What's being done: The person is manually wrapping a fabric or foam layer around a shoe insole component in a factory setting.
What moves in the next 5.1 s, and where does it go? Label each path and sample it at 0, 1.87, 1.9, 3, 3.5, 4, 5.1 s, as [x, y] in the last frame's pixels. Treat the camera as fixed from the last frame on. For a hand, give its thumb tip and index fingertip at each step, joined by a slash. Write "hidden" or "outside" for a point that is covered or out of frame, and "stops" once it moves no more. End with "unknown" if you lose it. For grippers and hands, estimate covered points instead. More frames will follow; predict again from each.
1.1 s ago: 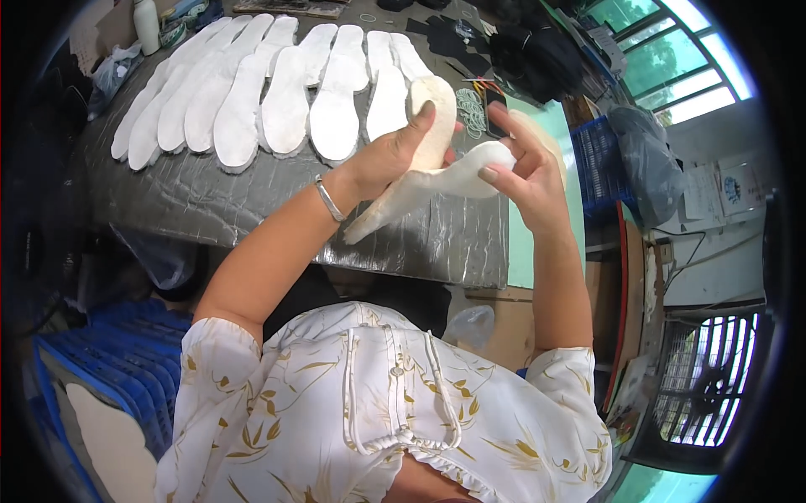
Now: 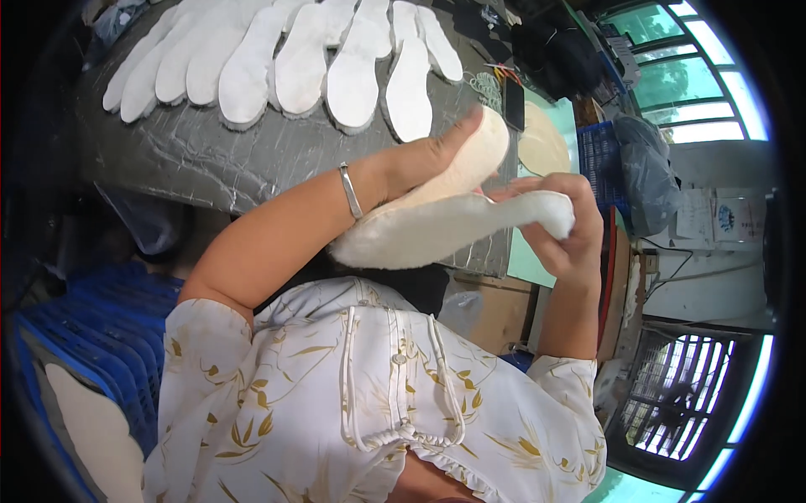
white fleece insole layer: [447, 226] [465, 258] [465, 257] [477, 257] [474, 256] [482, 243] [484, 241]
beige foam insole: [451, 176] [467, 233] [467, 233] [482, 240] [489, 228] stops
left hand: [472, 111]/[498, 165] [403, 286]/[432, 264] [404, 285]/[433, 263] [405, 284]/[450, 263] [454, 302]/[492, 222] [475, 270]/[499, 223] [471, 279]/[507, 216]
right hand: [518, 222]/[532, 192] [519, 251]/[516, 237] [519, 249]/[516, 235] [519, 248]/[515, 229] [508, 261]/[503, 235] [522, 246]/[524, 232] [517, 240]/[521, 220]

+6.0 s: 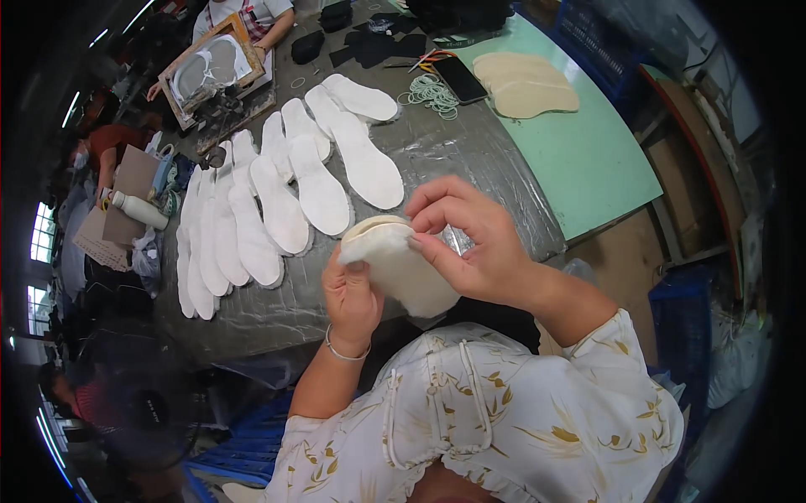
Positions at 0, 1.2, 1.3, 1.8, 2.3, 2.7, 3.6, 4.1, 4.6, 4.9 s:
white fleece insole layer: [403, 267] [353, 235] [354, 233] [343, 228] [338, 230] [331, 226] [337, 232] [353, 237] [338, 220] [345, 227]
beige foam insole: [375, 223] [349, 209] [350, 208] [342, 204] [333, 204] [338, 207] [341, 216] [353, 218] [354, 204] [361, 206]
left hand: [353, 262]/[371, 228] [273, 210]/[301, 193] [277, 210]/[305, 194] [274, 216]/[297, 196] [268, 220]/[291, 204] [274, 217]/[294, 205] [248, 225]/[272, 211] [253, 216]/[271, 195] [261, 221]/[275, 206] [271, 229]/[287, 205]
right hand: [415, 242]/[420, 235] [396, 232]/[391, 221] [394, 230]/[391, 221] [382, 228]/[378, 216] [373, 222]/[368, 212] [368, 235]/[370, 229] [383, 217]/[368, 203] [404, 229]/[392, 225] [393, 228]/[397, 217] [394, 226]/[402, 219]

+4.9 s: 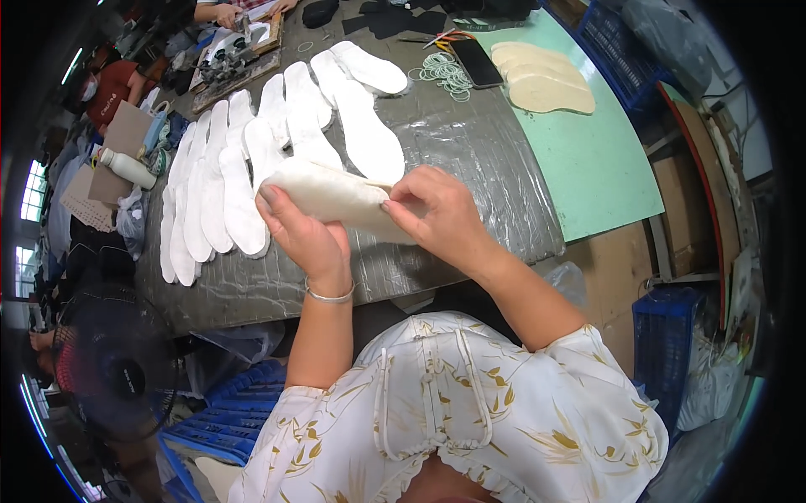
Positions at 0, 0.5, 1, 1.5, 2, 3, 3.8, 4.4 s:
white fleece insole layer: [340, 201] [345, 210] [337, 224] [338, 230] [341, 217] [358, 185] [373, 176] [374, 184]
beige foam insole: [360, 180] [354, 187] [348, 195] [342, 204] [348, 186] hidden [395, 156] [392, 168]
left hand: [259, 197]/[280, 172] [383, 242]/[388, 178] [398, 234]/[384, 188] [394, 219]/[389, 189] [379, 217]/[376, 184] [380, 174]/[386, 156] [336, 156]/[357, 142] [330, 168]/[357, 154]
right hand: [393, 205]/[402, 199] [399, 209]/[403, 198] [398, 223]/[396, 212] [405, 210]/[406, 202] [405, 208]/[403, 201] [405, 199]/[407, 188] [448, 176]/[436, 164] [440, 187]/[439, 176]

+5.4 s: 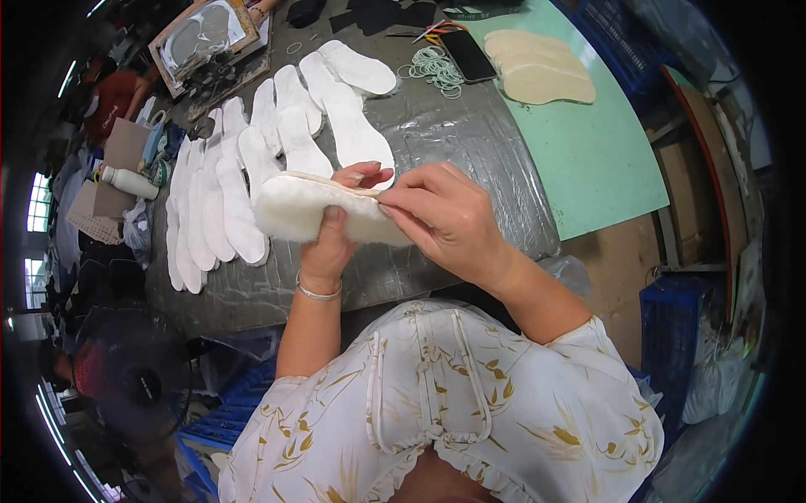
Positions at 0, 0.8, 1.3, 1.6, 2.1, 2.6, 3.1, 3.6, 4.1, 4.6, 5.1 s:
white fleece insole layer: [338, 211] [367, 196] [380, 184] [375, 185] [363, 182] [330, 203] [363, 193] [386, 175] [349, 254] [369, 192] [371, 208]
beige foam insole: [350, 190] hidden hidden [364, 121] [345, 139] [334, 151] [349, 126] [357, 114] [321, 159] hidden hidden
left hand: [336, 213]/[363, 176] [385, 197]/[385, 169] [411, 187]/[412, 155] [356, 134]/[374, 113] [332, 111]/[336, 128] [315, 124]/[315, 139] [332, 146]/[361, 137] [341, 142]/[369, 142] [307, 125]/[327, 127] [280, 183]/[384, 162] [382, 263]/[416, 205]
right hand: [393, 214]/[393, 203] [393, 178]/[391, 118] [395, 146]/[387, 127] [394, 134]/[395, 122] [350, 128]/[353, 120] [365, 239]/[355, 230] [367, 200]/[362, 179] [406, 152]/[385, 87] [385, 287]/[359, 281] [373, 156]/[354, 143] [369, 145]/[358, 141]

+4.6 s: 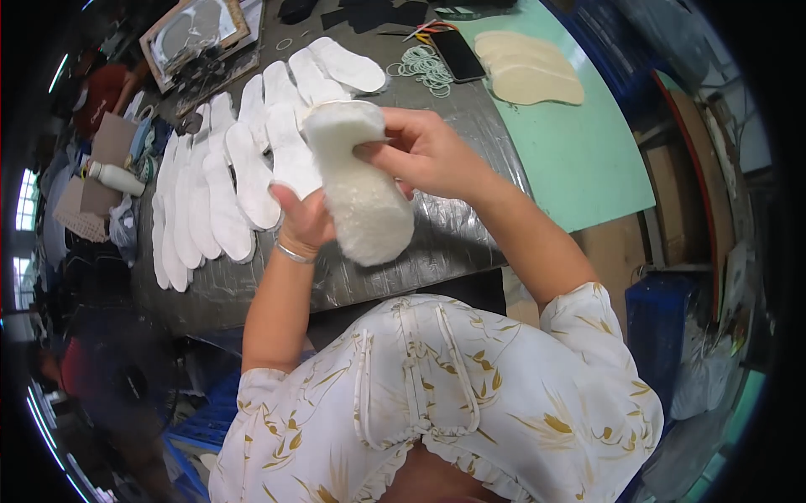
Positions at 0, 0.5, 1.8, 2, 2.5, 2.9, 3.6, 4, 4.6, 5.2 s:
white fleece insole layer: [359, 189] [361, 204] [420, 192] [431, 197] [447, 216] [452, 200] [431, 194] [418, 184] [421, 186] [413, 191]
beige foam insole: hidden hidden [404, 146] [423, 149] [435, 167] [447, 151] [424, 143] [406, 139] [415, 149] [410, 156]
left hand: [270, 178]/[374, 159] [370, 260]/[405, 202] [405, 270]/[421, 244] [407, 264]/[426, 246] [395, 251]/[429, 225] [407, 250]/[426, 242] [417, 196]/[427, 185] [393, 199]/[406, 184] [388, 216]/[400, 191] [380, 212]/[392, 188]
right hand: [364, 153]/[345, 139] [361, 141]/[349, 137] [431, 150]/[409, 127] [450, 153]/[430, 143] [471, 205]/[465, 193] [469, 158]/[454, 160] [437, 187]/[429, 162] [448, 167]/[437, 119] [464, 145]/[457, 118] [447, 164]/[440, 146]

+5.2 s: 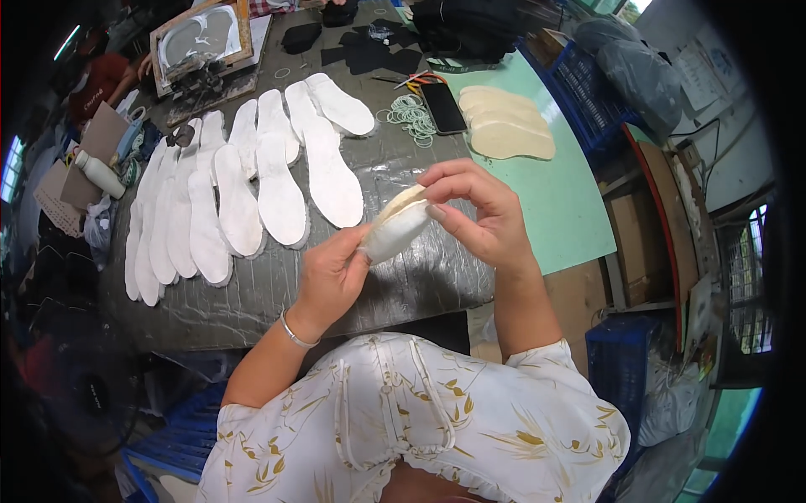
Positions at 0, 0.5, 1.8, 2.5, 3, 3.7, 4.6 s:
white fleece insole layer: [398, 234] [399, 232] [300, 201] [298, 204] [298, 201] [344, 207] [404, 235]
beige foam insole: [398, 202] [395, 210] [309, 178] [305, 185] [311, 181] [329, 161] hidden
left hand: [363, 252]/[376, 230] [364, 253]/[375, 230] [251, 185]/[277, 169] [245, 185]/[269, 164] [257, 193]/[277, 177] [310, 191]/[315, 168] [378, 285]/[370, 246]
right hand: [433, 213]/[429, 196] [427, 210]/[430, 200] [345, 224]/[342, 206] [351, 229]/[352, 215] [334, 217]/[336, 203] [359, 182]/[355, 165] [343, 263]/[347, 222]

